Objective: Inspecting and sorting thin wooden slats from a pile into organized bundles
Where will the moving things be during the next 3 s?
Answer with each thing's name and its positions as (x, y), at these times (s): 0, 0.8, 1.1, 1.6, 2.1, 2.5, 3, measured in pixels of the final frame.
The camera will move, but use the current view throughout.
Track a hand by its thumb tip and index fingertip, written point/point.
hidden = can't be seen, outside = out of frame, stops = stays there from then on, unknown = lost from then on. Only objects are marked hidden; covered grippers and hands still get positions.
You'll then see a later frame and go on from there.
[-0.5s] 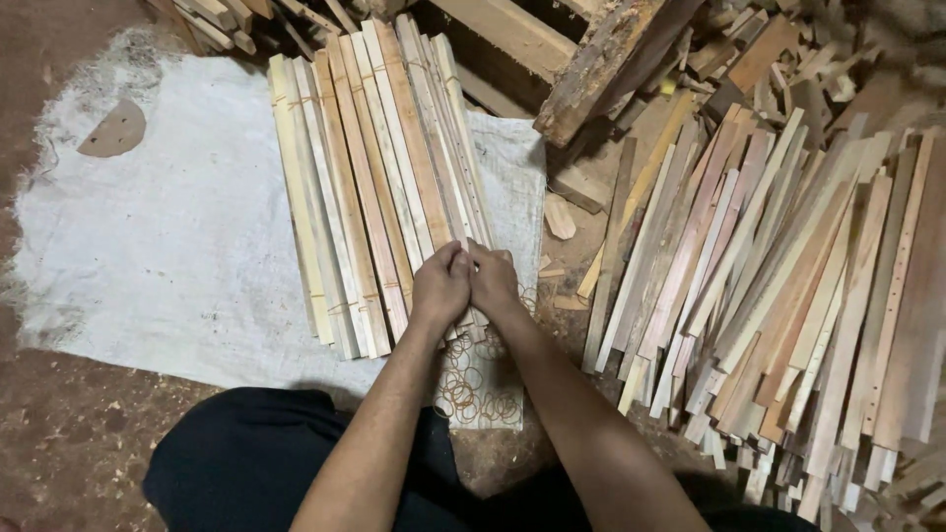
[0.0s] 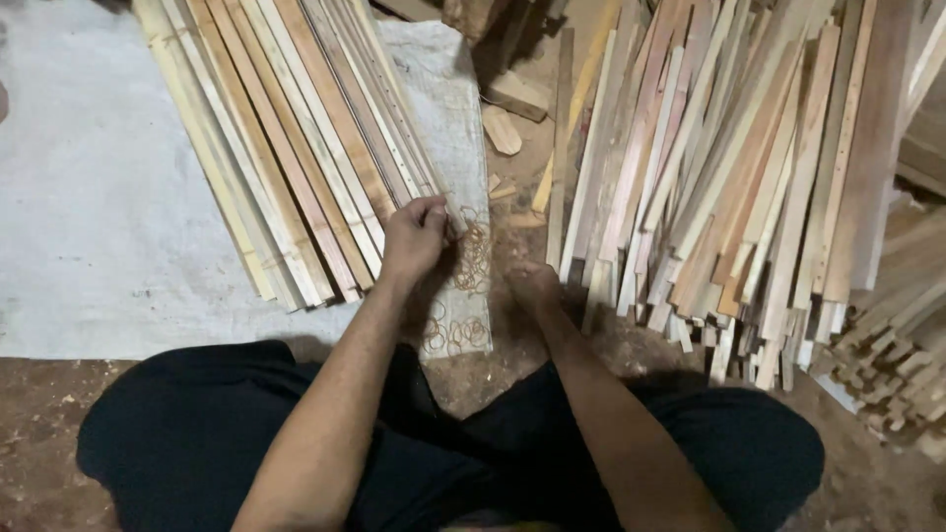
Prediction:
pink wooden slat with holes: (646, 148) (646, 148) (658, 131) (582, 119) (581, 109) (598, 124) (652, 149)
grayish-brown wooden slat: (618, 145) (618, 145) (618, 145) (618, 145) (619, 143) (589, 152) (643, 156)
left hand: (438, 214)/(444, 205) (561, 229)/(564, 223) (594, 240)/(592, 233) (584, 205)/(576, 204) (567, 206)/(566, 216) (564, 222)/(568, 231) (588, 289)/(592, 276)
right hand: (511, 274)/(509, 268) (614, 261)/(637, 252) (609, 255)/(615, 243) (597, 272)/(600, 264) (607, 242)/(602, 258) (566, 274)/(552, 274) (628, 198)/(620, 185)

